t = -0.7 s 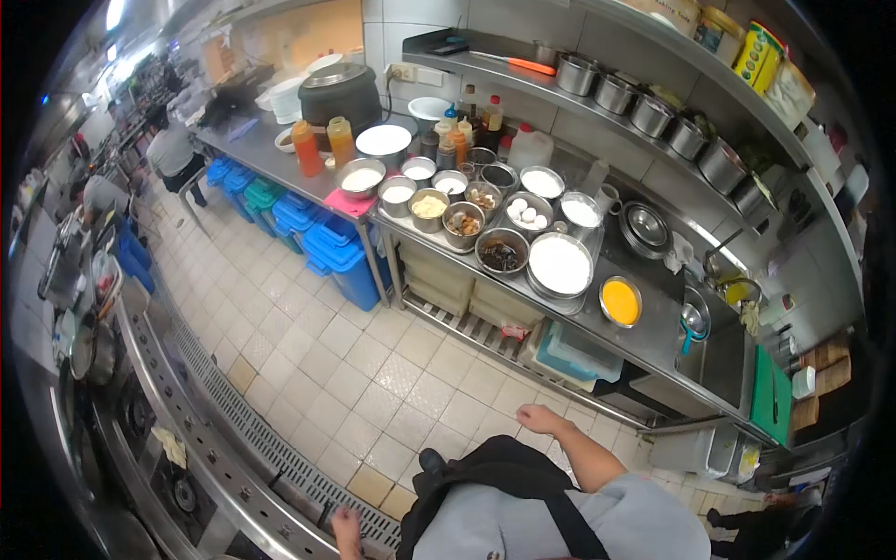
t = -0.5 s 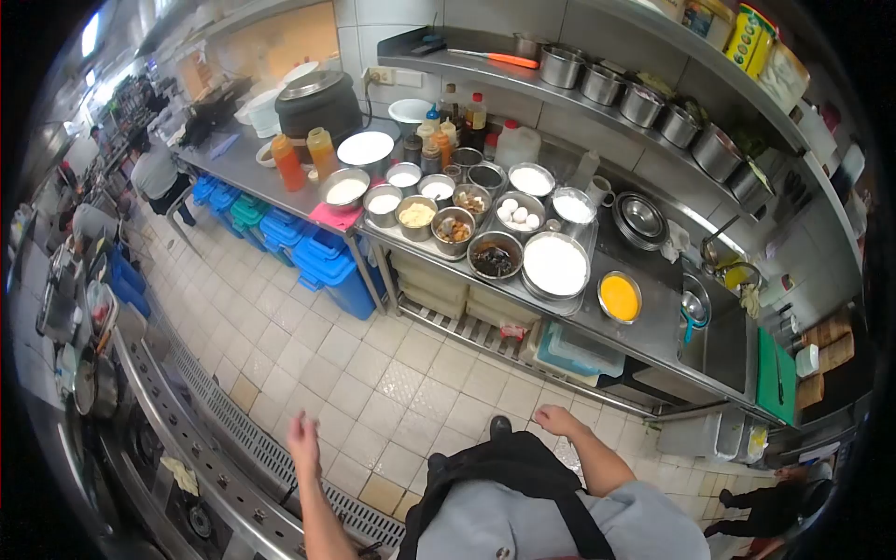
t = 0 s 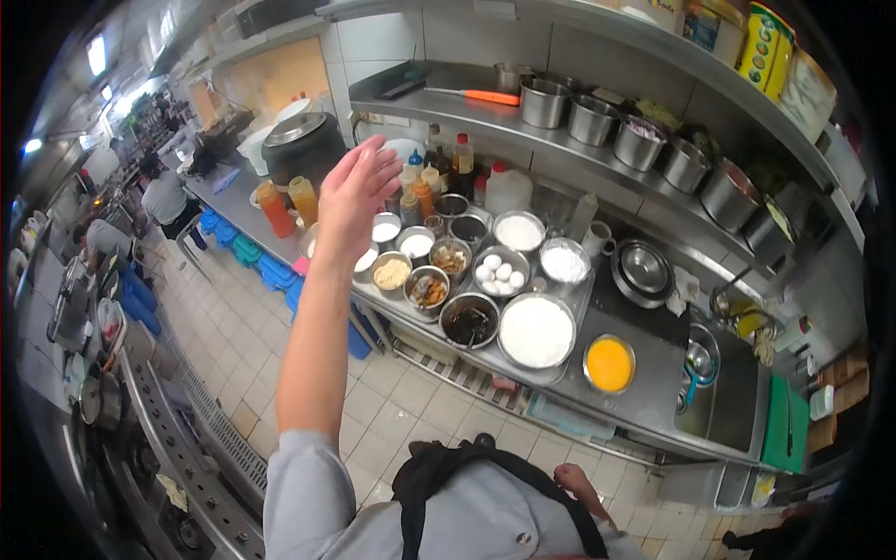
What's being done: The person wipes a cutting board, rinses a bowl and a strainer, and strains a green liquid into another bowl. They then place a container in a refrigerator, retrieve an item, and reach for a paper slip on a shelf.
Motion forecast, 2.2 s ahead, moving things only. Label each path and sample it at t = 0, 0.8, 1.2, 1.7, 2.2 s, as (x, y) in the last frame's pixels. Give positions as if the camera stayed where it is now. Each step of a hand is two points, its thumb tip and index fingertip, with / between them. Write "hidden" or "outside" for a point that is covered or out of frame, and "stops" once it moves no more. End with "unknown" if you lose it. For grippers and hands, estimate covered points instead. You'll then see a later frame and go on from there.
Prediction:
left hand: (370, 148)/(378, 136) (443, 16)/(483, 14) (428, 25)/(473, 21) stops
right hand: (556, 466)/(554, 474) (531, 451)/(534, 456) (520, 447)/(532, 447) (527, 441)/(527, 448) (522, 448)/(527, 451)

